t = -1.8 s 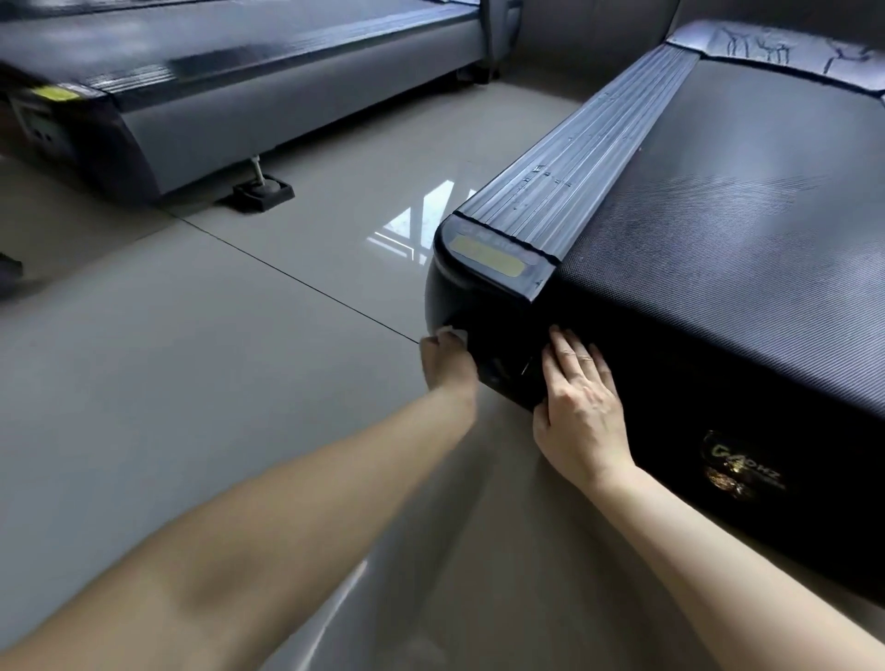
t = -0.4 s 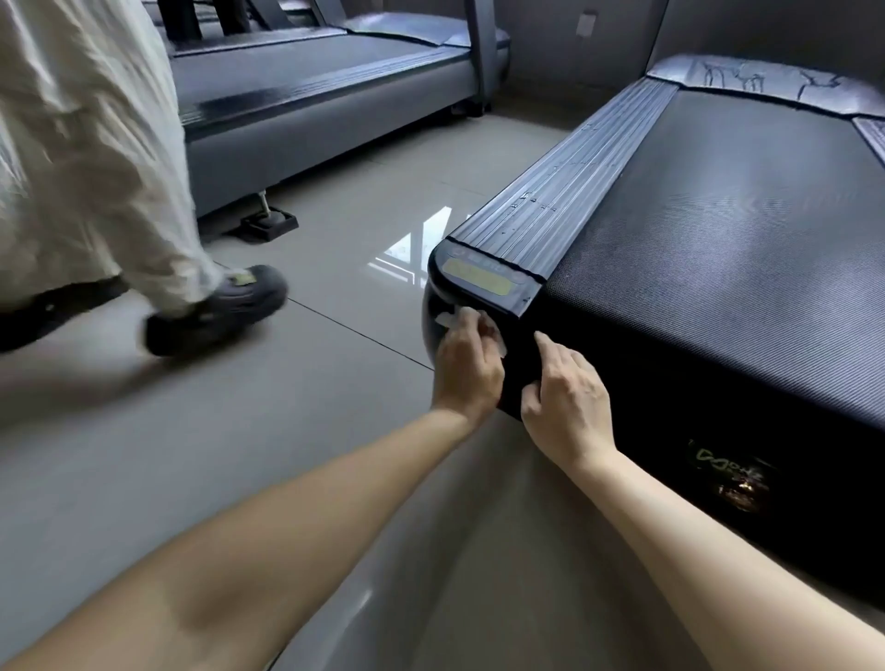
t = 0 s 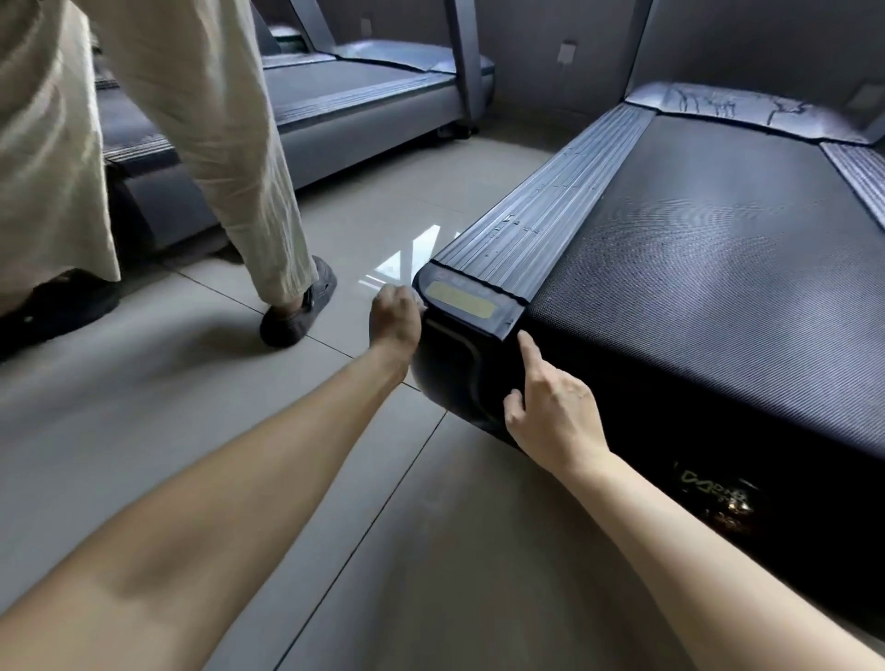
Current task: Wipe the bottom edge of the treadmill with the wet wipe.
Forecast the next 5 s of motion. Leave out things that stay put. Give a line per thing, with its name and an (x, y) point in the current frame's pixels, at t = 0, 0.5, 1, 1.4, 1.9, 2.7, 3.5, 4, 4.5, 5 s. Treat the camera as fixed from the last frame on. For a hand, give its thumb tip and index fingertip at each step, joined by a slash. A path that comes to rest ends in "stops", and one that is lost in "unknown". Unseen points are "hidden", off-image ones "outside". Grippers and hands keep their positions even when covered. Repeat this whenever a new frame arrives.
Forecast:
white wet wipe: (468, 336) (511, 327) (433, 264) (510, 298) (512, 292) (427, 265) (406, 350) (410, 378) (413, 381) (409, 327)
left hand: (407, 296)/(418, 305) (509, 342)/(506, 327) (447, 288)/(449, 286) (512, 350)/(521, 320) (532, 372)/(527, 314) (420, 266)/(421, 270) (411, 347)/(411, 360) (411, 371)/(411, 371) (415, 372)/(409, 366) (417, 325)/(404, 324)
right hand: (519, 392)/(529, 330) (521, 370)/(510, 326) (510, 361)/(524, 315) (524, 303)/(524, 294) (521, 285)/(509, 286) (488, 289)/(494, 295) (485, 289)/(496, 287) (478, 281)/(495, 290) (483, 285)/(495, 292) (485, 288)/(496, 291)

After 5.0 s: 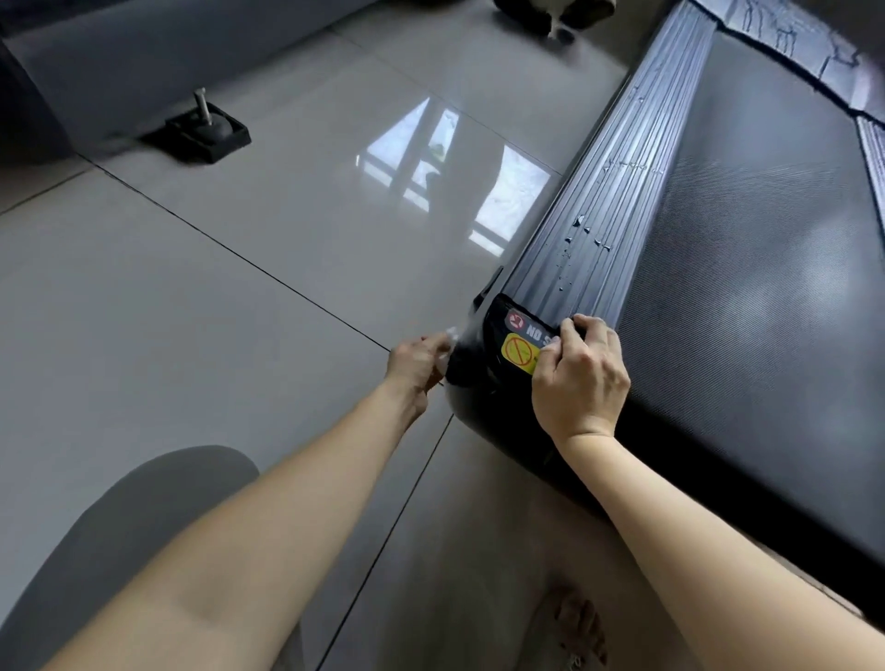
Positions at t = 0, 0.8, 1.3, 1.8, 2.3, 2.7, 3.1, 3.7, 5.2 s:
white wet wipe: (448, 346) (463, 324) (479, 323) (508, 435) (514, 289) (558, 315) (556, 300) (523, 267) (573, 216)
left hand: (456, 342)/(444, 344) (467, 332)/(463, 338) (476, 329)/(479, 331) (489, 434)/(494, 427) (494, 289)/(509, 282) (548, 336)/(553, 318) (549, 311)/(545, 312) (533, 245)/(522, 247) (545, 251)/(522, 247)
right hand: (559, 343)/(562, 336) (561, 342)/(563, 335) (561, 342)/(564, 337) (560, 343)/(563, 338) (559, 345)/(560, 338) (561, 364)/(558, 354) (582, 329)/(579, 327) (527, 280)/(531, 281) (589, 222)/(584, 222)

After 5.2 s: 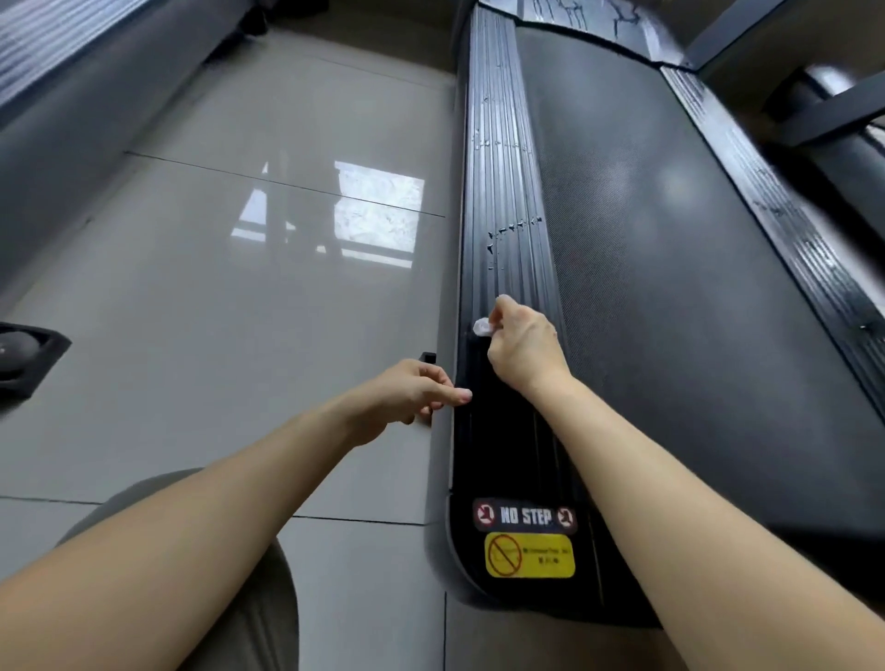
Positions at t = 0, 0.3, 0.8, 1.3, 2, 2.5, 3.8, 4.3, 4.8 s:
white wet wipe: (484, 327) (487, 464) (500, 363) (521, 349) (540, 318) (537, 330) (489, 284) (480, 344) (435, 346)
left hand: (476, 396)/(450, 399) (478, 395)/(452, 395) (479, 385)/(447, 397) (483, 385)/(447, 396) (481, 384)/(448, 401) (484, 387)/(443, 399) (481, 396)/(447, 398) (468, 418)/(450, 407) (387, 363)/(390, 364)
right hand: (503, 329)/(497, 327) (517, 466)/(508, 473) (526, 369)/(517, 365) (539, 352)/(534, 351) (559, 324)/(552, 324) (559, 339)/(553, 340) (469, 319)/(483, 299) (465, 396)/(479, 362) (425, 355)/(442, 374)

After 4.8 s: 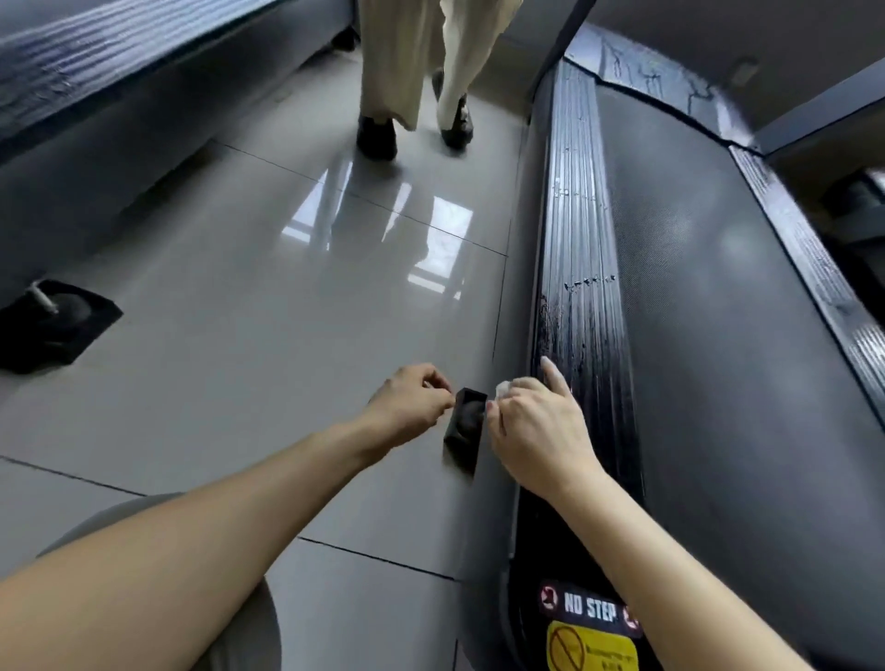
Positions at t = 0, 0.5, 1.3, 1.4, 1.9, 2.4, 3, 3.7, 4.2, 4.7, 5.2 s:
white wet wipe: (503, 390) (513, 402) (498, 490) (487, 440) (500, 464) (465, 499) (456, 543) (495, 379) (498, 367) (495, 356) (502, 344)
left hand: (450, 399)/(453, 400) (514, 399)/(519, 403) (500, 485)/(491, 486) (493, 432)/(487, 441) (487, 450)/(487, 472) (462, 498)/(475, 515) (458, 536)/(467, 561) (496, 389)/(501, 404) (507, 356)/(517, 361) (511, 343)/(507, 358) (526, 338)/(510, 337)
right hand: (495, 399)/(503, 420) (526, 406)/(512, 407) (549, 392)/(551, 380) stops

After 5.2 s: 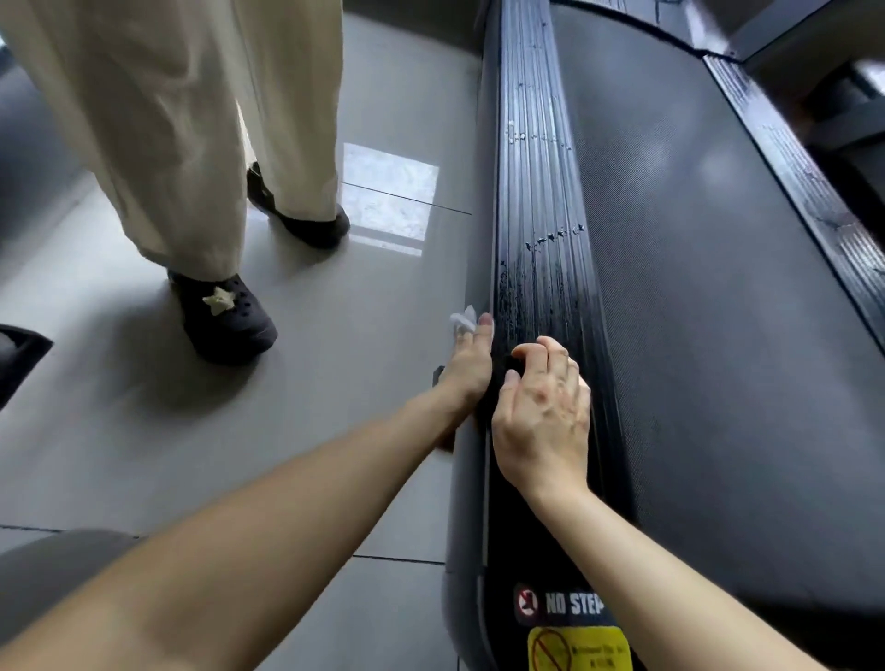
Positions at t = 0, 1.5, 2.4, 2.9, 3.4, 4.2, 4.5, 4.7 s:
white wet wipe: (466, 322) (508, 509) (447, 324) (458, 288) (462, 281) (466, 270) (467, 312) (485, 223)
left hand: (490, 314)/(476, 313) (568, 452)/(556, 478) (431, 312)/(442, 311) (461, 292)/(463, 302) (459, 284)/(467, 288) (467, 284)/(469, 273) (467, 322)/(470, 314) (484, 238)/(484, 228)
right hand: (514, 377)/(517, 359) (534, 428)/(529, 396) (542, 334)/(550, 345) (546, 314)/(543, 332) (543, 312)/(538, 328) (535, 290)/(538, 304) (523, 245)/(523, 263) (522, 243)/(523, 261)

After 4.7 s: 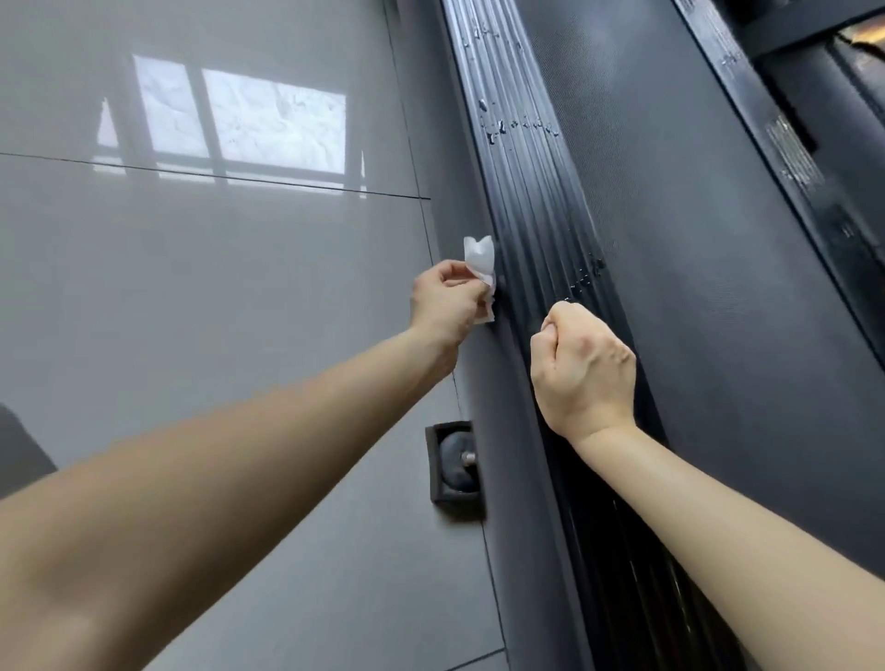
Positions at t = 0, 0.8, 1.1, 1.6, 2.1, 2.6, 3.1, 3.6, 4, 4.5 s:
white wet wipe: (481, 274) (518, 472) (487, 321) (470, 251) (442, 213) (434, 215) (453, 260) (439, 243) (438, 269) (442, 285)
left hand: (482, 292)/(482, 282) (520, 475)/(522, 469) (483, 338)/(492, 330) (475, 268)/(474, 271) (445, 237)/(447, 232) (439, 239)/(442, 234) (455, 285)/(456, 284) (440, 261)/(449, 255) (440, 264)/(452, 273) (448, 277)/(450, 269)
right hand: (555, 326)/(552, 341) (542, 331)/(547, 349) (495, 218)/(503, 228) (489, 217)/(496, 227) (485, 160)/(494, 162) (485, 160)/(496, 162) (487, 159)/(496, 160) (487, 163)/(497, 164) (484, 179)/(499, 189) (483, 179)/(499, 188)

